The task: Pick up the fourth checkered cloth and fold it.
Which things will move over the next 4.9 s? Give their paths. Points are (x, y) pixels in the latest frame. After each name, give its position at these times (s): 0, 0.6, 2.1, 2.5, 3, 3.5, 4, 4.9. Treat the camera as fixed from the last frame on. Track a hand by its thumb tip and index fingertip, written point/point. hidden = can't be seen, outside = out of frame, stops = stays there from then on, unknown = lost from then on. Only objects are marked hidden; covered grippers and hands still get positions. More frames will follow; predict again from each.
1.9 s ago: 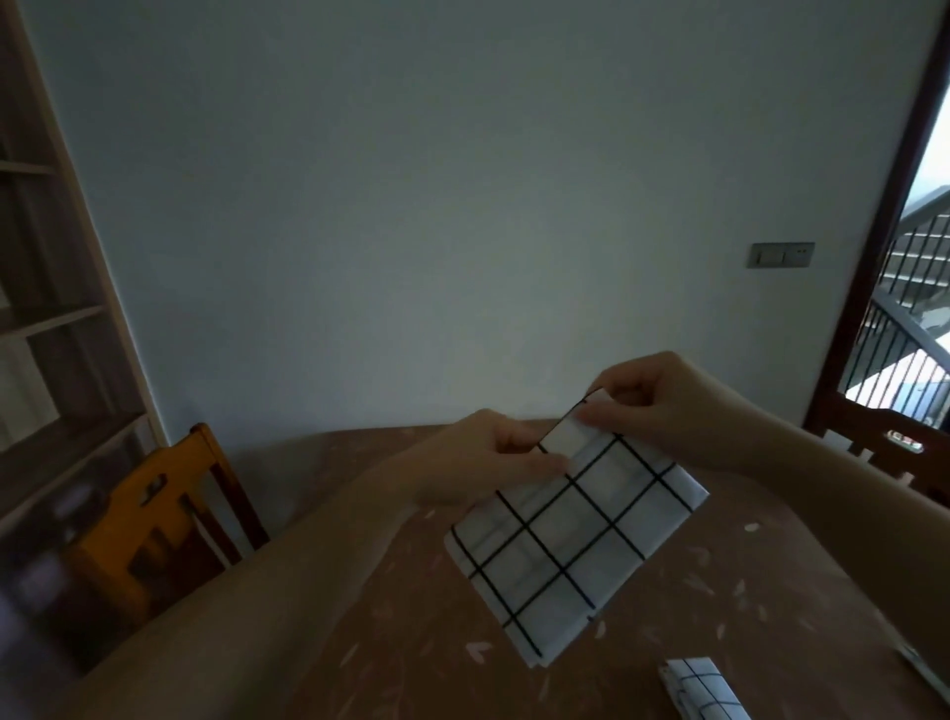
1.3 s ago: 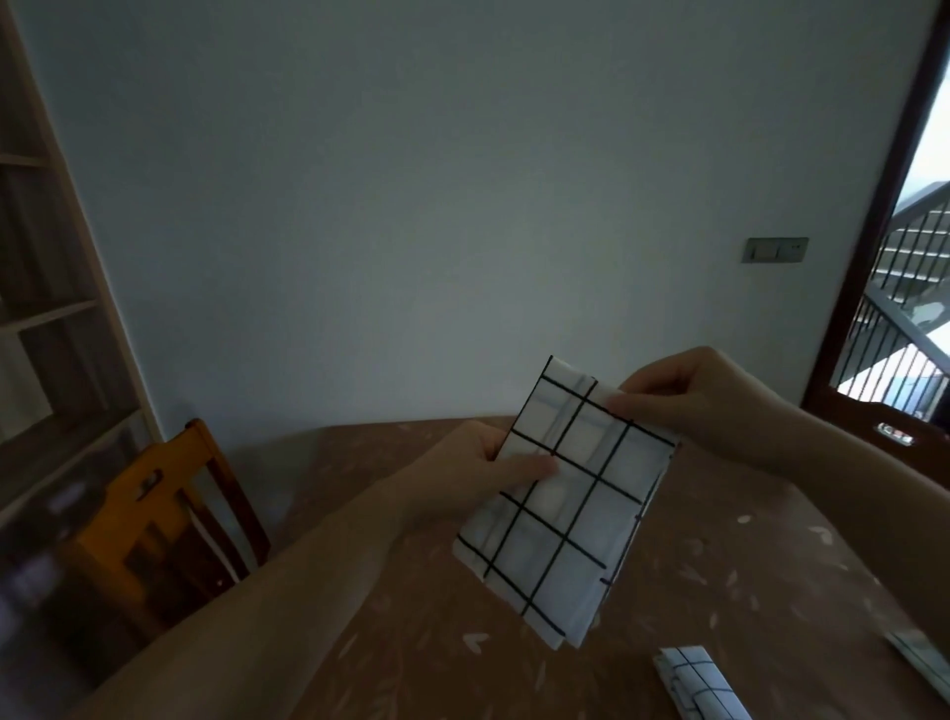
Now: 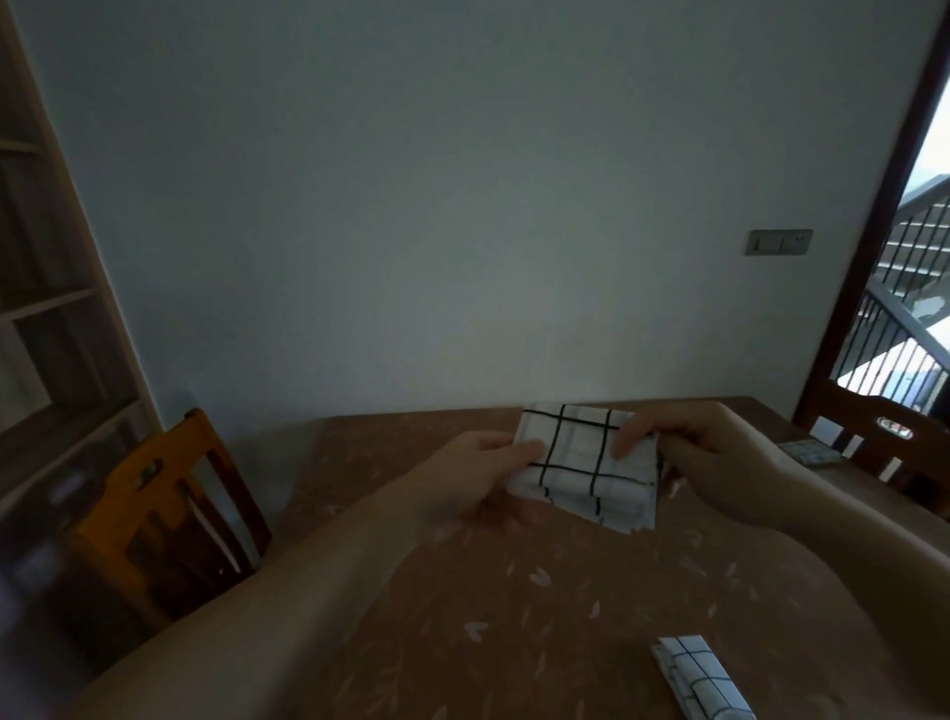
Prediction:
white checkered cloth: (583, 463) (606, 539) (312, 581) (250, 569) (280, 528) (302, 503) (297, 499) (304, 506)
left hand: (544, 440)/(552, 466) (566, 476)/(565, 501) (280, 601)/(292, 604) (218, 587)/(228, 586) (254, 537)/(260, 536) (288, 511)/(292, 516) (265, 512)/(264, 503) (284, 523)/(289, 519)
right hand: (656, 438)/(617, 465) (557, 436)/(558, 462) (335, 601)/(323, 625) (285, 577)/(270, 599) (299, 534)/(288, 533) (320, 506)/(305, 499) (322, 505)/(324, 512) (309, 520)/(308, 517)

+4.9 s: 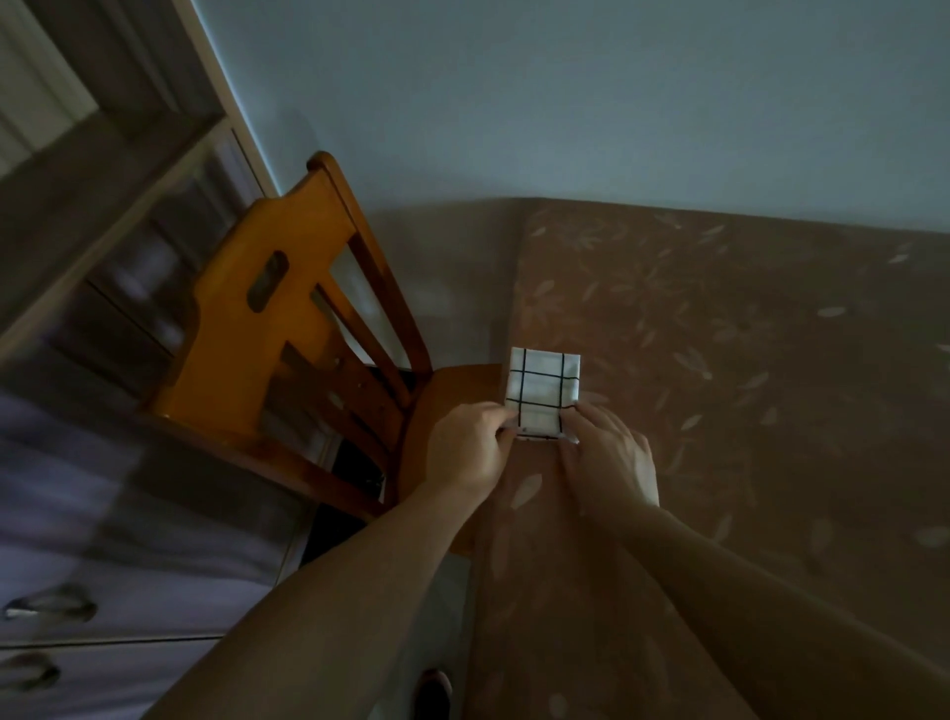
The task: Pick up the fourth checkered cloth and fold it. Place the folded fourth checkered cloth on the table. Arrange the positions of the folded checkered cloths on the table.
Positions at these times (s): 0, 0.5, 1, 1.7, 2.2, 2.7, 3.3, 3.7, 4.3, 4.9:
left hand: (512, 422)/(517, 413) (511, 424)/(517, 412) (524, 424)/(516, 400) outside unknown
right hand: (563, 432)/(553, 419) (564, 429)/(557, 432) (567, 429)/(571, 398) outside unknown

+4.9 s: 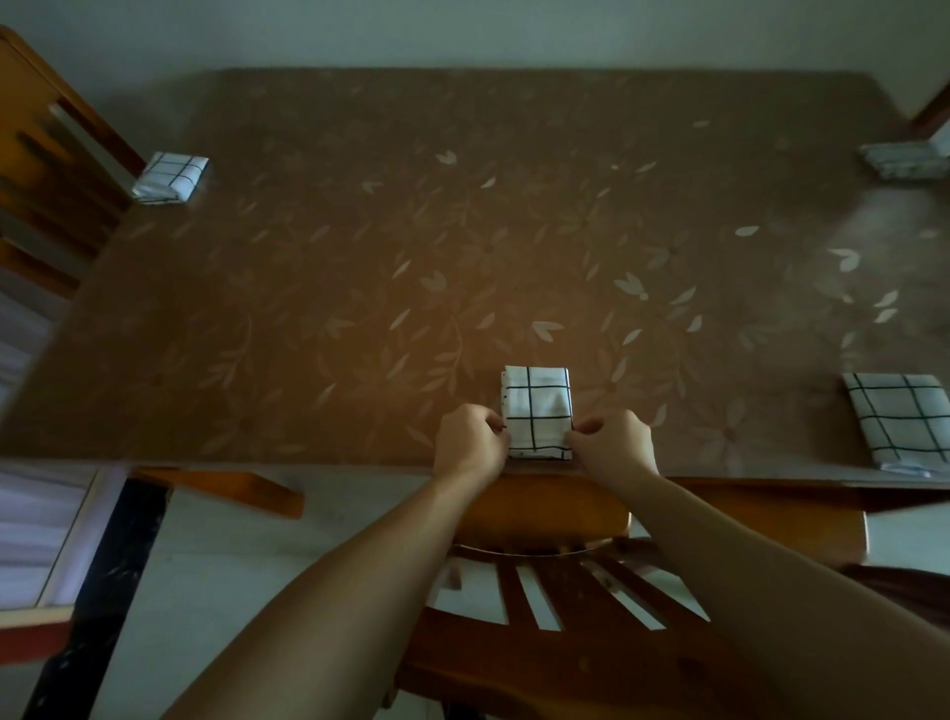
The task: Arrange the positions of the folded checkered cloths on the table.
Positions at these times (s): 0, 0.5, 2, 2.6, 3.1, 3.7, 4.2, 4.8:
white checkered cloth: (902, 420) (902, 420) (902, 420) (933, 415) outside stops
left hand: (504, 430)/(501, 427) (614, 359)/(580, 307) (919, 449)/(854, 433) (930, 443)/(899, 434) (943, 444)/(920, 436) outside outside outside
right hand: (575, 436)/(570, 446) (800, 352)/(815, 319) outside outside outside outside outside outside

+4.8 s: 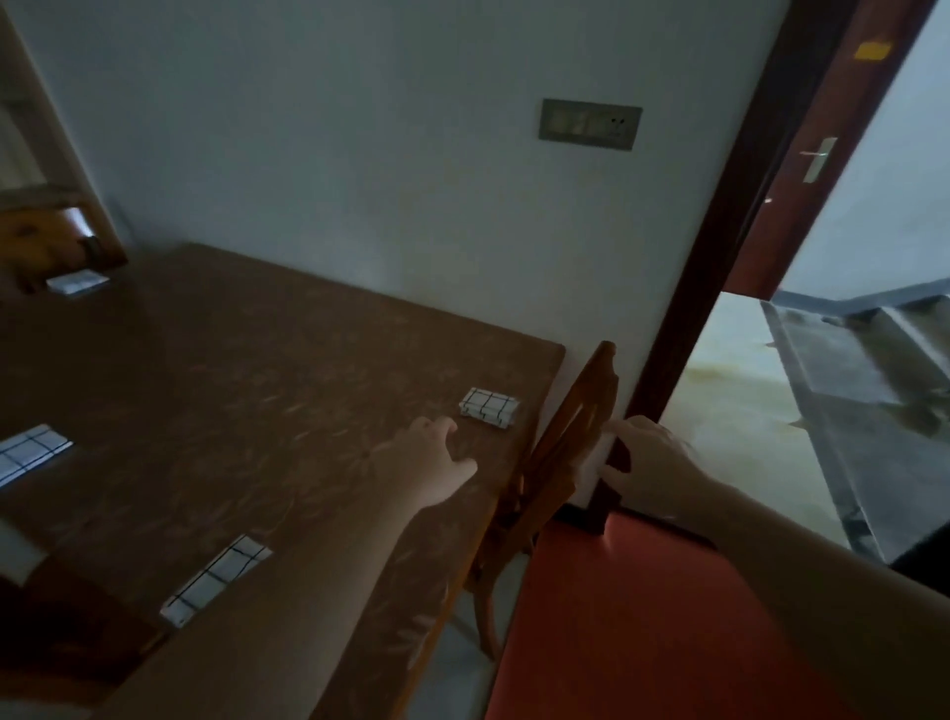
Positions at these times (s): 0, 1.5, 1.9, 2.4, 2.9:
left hand: (476, 456)/(458, 424) (502, 411)/(502, 424) (495, 427)/(495, 429) (496, 438)/(497, 441) (501, 435)/(502, 440)
right hand: (596, 462)/(598, 422) (516, 388)/(512, 388) (508, 402)/(514, 402) (508, 410)/(513, 411) (514, 411)/(519, 413)

